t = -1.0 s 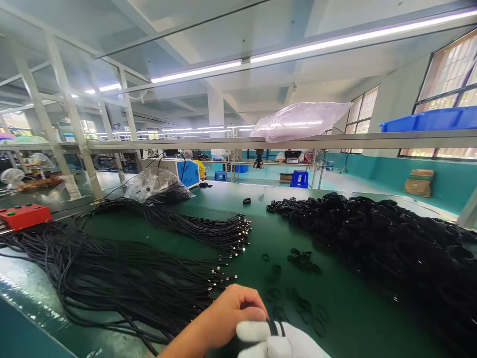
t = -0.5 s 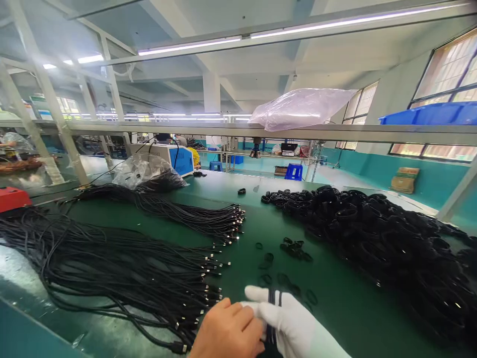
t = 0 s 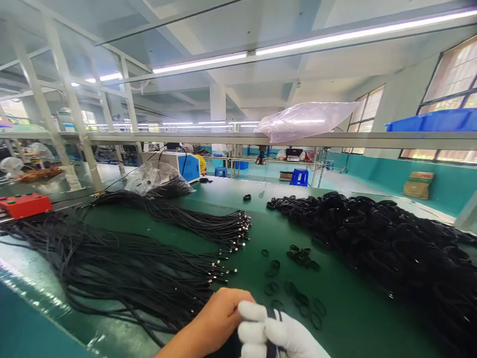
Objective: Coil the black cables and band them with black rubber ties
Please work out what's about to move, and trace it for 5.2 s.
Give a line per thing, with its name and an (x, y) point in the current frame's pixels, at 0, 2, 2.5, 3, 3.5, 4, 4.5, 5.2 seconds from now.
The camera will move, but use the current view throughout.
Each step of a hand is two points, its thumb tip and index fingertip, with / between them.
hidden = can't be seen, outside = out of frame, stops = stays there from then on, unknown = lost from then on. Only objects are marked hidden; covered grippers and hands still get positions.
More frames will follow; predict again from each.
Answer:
black cable: (273, 333) hidden hidden (276, 338) (274, 337) (269, 341) (270, 334) (269, 344)

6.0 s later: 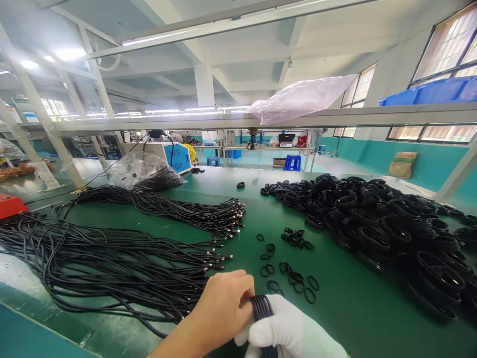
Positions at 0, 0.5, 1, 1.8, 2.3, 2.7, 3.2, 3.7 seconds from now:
black cable: (264, 322) (299, 277) (284, 278) (287, 286) (266, 301) (287, 301) (273, 304) (264, 301)
black rubber tie: hidden (264, 272) (267, 276) (270, 302) (272, 323) (269, 321) hidden hidden
left hand: (244, 305)/(246, 312) (264, 273)/(262, 273) (266, 278)/(262, 286) (252, 336)/(262, 319) (262, 341)/(267, 297) (258, 307)/(258, 323) (255, 296)/(278, 285) (249, 282)/(268, 280)
right hand: (252, 343)/(240, 341) (294, 269)/(281, 266) (264, 276)/(270, 268) (272, 301)/(266, 279) unknown

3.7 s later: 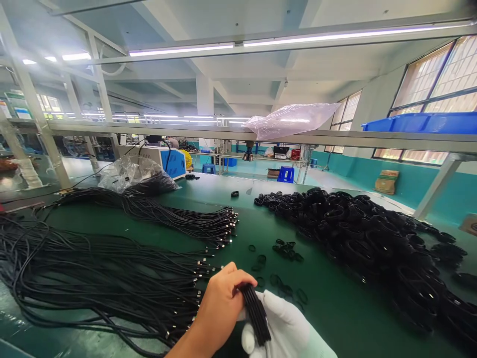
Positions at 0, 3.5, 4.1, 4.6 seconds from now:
black cable: hidden (145, 279) (249, 335) (288, 305)
left hand: (241, 293)/(259, 292) (151, 276)/(152, 274) (225, 304)/(235, 300) (271, 276)/(275, 288)

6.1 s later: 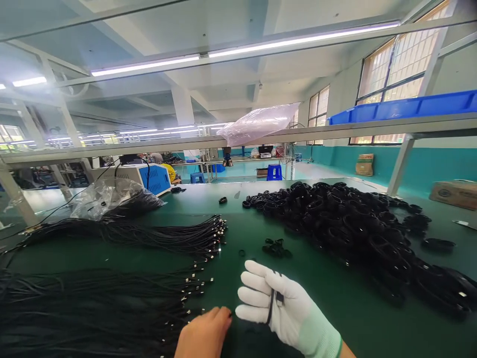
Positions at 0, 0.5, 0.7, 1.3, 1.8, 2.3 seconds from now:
black cable: (273, 303) (247, 338) (260, 320) (244, 338) (256, 318) (241, 354)
left hand: (227, 320)/(236, 332) (241, 319)/(239, 321) (221, 304)/(228, 315) (236, 325)/(236, 326) (232, 354)/outside (220, 325)/(223, 342)
right hand: (268, 277)/(257, 275) (241, 357)/outside (258, 304)/(241, 296) outside/(235, 356) (244, 304)/(237, 295) (239, 345)/(224, 334)

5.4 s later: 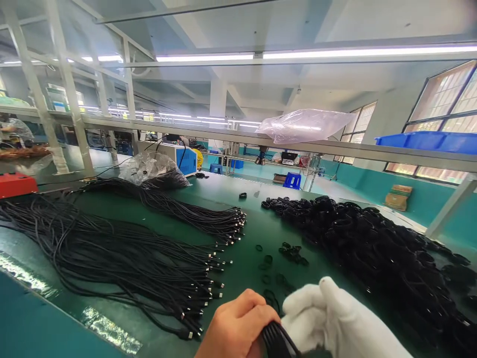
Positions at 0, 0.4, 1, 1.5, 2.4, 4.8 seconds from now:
black cable: (277, 340) (269, 324) (267, 321) (266, 315) (261, 324) (269, 305)
left hand: (260, 323)/(280, 332) (254, 311)/(273, 321) (253, 307)/(262, 300) (249, 308)/(262, 296) (246, 308)/(254, 312) (268, 343)/(271, 302)

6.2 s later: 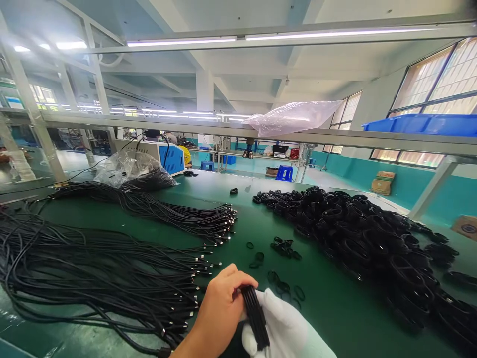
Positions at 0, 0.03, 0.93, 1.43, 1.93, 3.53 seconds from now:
black cable: (255, 316) (255, 313) (251, 300) (248, 309) (243, 317) hidden
left hand: (239, 297)/(259, 295) (240, 296)/(258, 293) (246, 279)/(245, 287) (247, 307)/(241, 313) (228, 304)/(245, 301) (134, 278)/(150, 277)
right hand: (260, 299)/(237, 311) (259, 297)/(237, 312) (249, 310)/(244, 279) (242, 334)/(234, 301) (241, 342)/(230, 305) (270, 281)/(247, 295)

